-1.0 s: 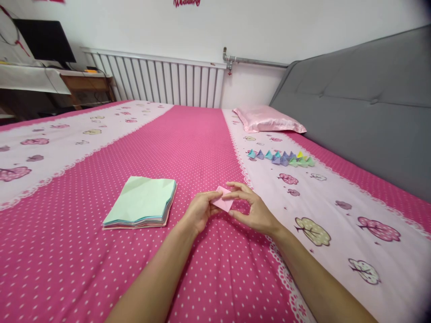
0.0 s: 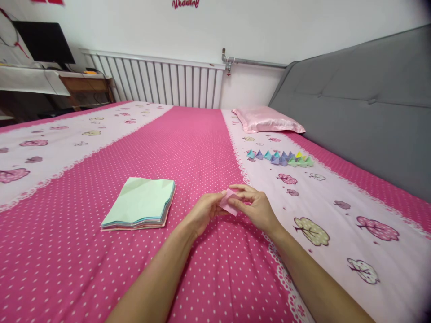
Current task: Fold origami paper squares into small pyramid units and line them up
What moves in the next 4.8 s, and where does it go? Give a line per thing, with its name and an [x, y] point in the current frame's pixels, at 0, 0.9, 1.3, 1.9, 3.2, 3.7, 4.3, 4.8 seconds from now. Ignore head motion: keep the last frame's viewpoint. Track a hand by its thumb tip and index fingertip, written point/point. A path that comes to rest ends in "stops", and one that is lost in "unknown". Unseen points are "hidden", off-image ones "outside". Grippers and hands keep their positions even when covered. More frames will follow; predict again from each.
pink origami paper: [229, 202] [233, 203] [232, 203] [234, 208] [232, 195] [229, 188] stops
left hand: [230, 194]/[238, 201] [235, 199]/[238, 207] [238, 203]/[232, 214] [235, 201]/[234, 211] [232, 198]/[231, 191] [226, 191]/[220, 190] [232, 195]/[226, 191] [229, 191]/[227, 195]
right hand: [230, 200]/[227, 200] [234, 196]/[234, 196] [233, 199]/[234, 201] [233, 196]/[233, 199] [234, 199]/[235, 201] [235, 194]/[235, 190] stops

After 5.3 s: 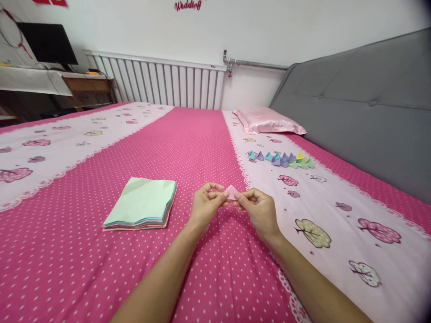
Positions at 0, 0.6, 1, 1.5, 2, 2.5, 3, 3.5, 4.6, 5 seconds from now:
pink origami paper: [231, 193] [232, 197] [230, 203] [230, 189] [228, 192] [233, 196] [242, 199] [228, 195] [235, 201] [236, 200]
left hand: [231, 193]/[224, 190] [232, 196]/[232, 199] [230, 195]/[231, 199] [228, 194]/[225, 194] [227, 194]/[226, 194] [230, 196]/[230, 196] [243, 205]/[246, 198] [231, 197]/[235, 197] [241, 207]/[237, 214] [241, 207]/[237, 214]
right hand: [237, 194]/[239, 198] [234, 198]/[238, 193] [237, 194]/[237, 192] [233, 198]/[235, 201] [235, 196]/[235, 200] [235, 198]/[234, 188] [243, 198]/[234, 194] [233, 201]/[224, 189] [238, 194]/[237, 195] [238, 194]/[237, 196]

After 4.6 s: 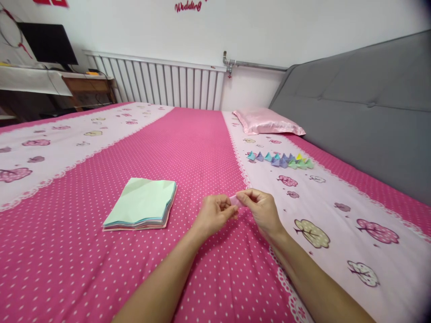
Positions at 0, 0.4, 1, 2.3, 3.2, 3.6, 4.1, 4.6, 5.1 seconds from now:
pink origami paper: [235, 201] [236, 201] [230, 199] [228, 207] [227, 210] [228, 210] [229, 210] [229, 208] [228, 214]
left hand: [241, 207]/[236, 214] [241, 208]/[237, 214] [236, 204]/[230, 208] [225, 208]/[229, 209] [221, 206]/[226, 206] [224, 206]/[229, 208] [225, 205]/[230, 205] [224, 208]/[229, 209] [220, 206]/[224, 206]
right hand: [238, 194]/[237, 196] [238, 194]/[237, 196] [234, 198]/[230, 197] [233, 209]/[229, 210] [235, 207]/[233, 210] [234, 207]/[228, 206] [235, 208]/[230, 207] [234, 212]/[230, 212] [238, 215]/[237, 215]

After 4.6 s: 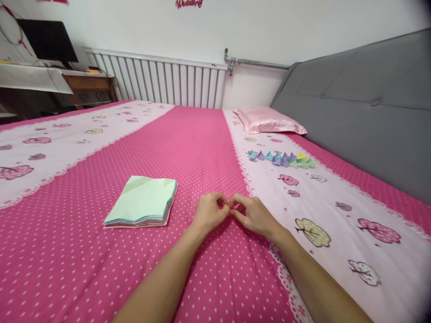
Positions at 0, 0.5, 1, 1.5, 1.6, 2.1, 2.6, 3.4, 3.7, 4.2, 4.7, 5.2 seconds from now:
pink origami paper: [230, 206] [229, 212] [229, 209] [229, 211] [229, 211] [230, 211] [229, 211] [229, 210] [227, 210] [232, 199] [228, 197] [230, 200]
left hand: [225, 206]/[229, 207] [220, 204]/[225, 205] [221, 201]/[223, 202] [220, 203]/[222, 204] [220, 203]/[222, 204] [224, 210]/[227, 207] [226, 209]/[227, 210] [226, 211]/[229, 214] [226, 212]/[229, 215] [230, 191]/[228, 182] [238, 197]/[238, 190] [240, 199]/[243, 198]
right hand: [235, 210]/[231, 211] [238, 213]/[238, 213] [236, 207]/[235, 205] [235, 212]/[227, 207] [235, 213]/[227, 208] [231, 213]/[234, 216] [233, 211]/[231, 213] [231, 211]/[231, 212] [231, 210]/[231, 210] [236, 199]/[235, 201] [230, 201]/[229, 206] [233, 204]/[232, 212]

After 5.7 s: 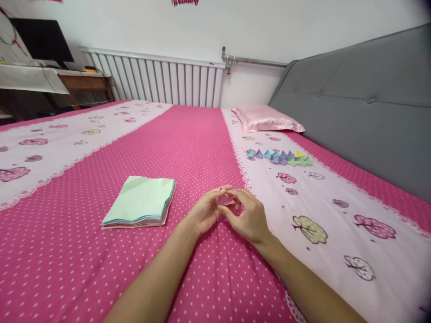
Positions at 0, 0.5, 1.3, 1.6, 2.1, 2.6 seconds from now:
pink origami paper: [227, 200] [216, 200] [230, 181] [259, 171] [266, 156] [265, 157]
left hand: [226, 191]/[232, 187] [208, 177]/[228, 186] [214, 178]/[224, 186] [219, 182]/[224, 191] [221, 184]/[226, 194] [220, 186]/[225, 196]
right hand: [224, 205]/[225, 195] [223, 208]/[223, 200] [237, 189]/[234, 188] [261, 176]/[260, 176] [272, 160]/[269, 158] [271, 157]/[267, 156]

